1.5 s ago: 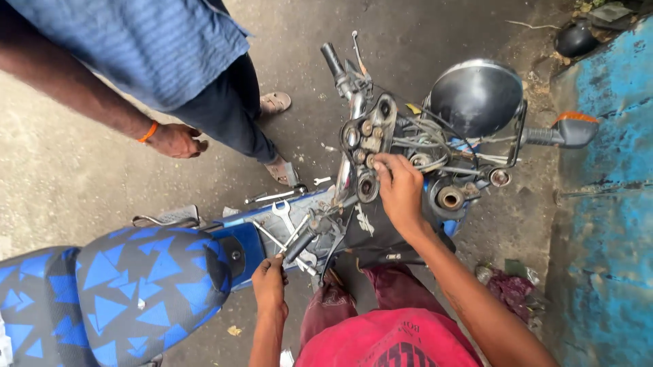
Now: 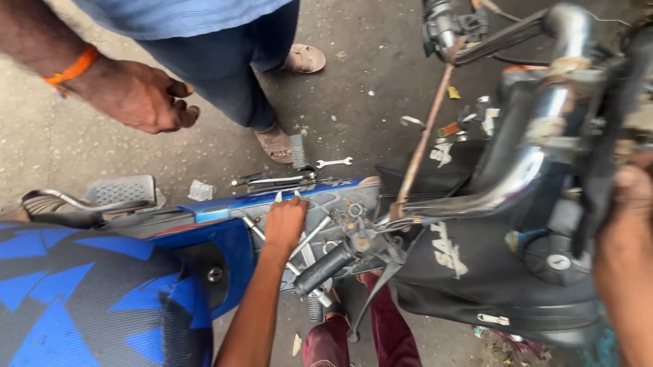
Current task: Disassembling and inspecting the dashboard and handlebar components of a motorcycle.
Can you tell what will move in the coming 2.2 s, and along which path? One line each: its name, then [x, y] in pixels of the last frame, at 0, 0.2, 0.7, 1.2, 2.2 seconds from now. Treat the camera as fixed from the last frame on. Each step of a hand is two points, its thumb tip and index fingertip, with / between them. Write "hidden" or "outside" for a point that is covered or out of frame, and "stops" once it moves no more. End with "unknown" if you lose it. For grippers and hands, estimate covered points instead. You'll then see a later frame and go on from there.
large silver open-end wrench: [289, 207] [284, 213] [275, 206] [312, 232] [452, 124]
left hand: [301, 213]/[303, 205] [300, 215]/[297, 210] [296, 226]/[291, 223] [321, 236]/[325, 246] [484, 117]/[480, 120]
right hand: [631, 182]/[615, 183] [610, 181]/[615, 177] [574, 165]/[581, 157] [596, 194]/[599, 179] [634, 200]/[627, 182]

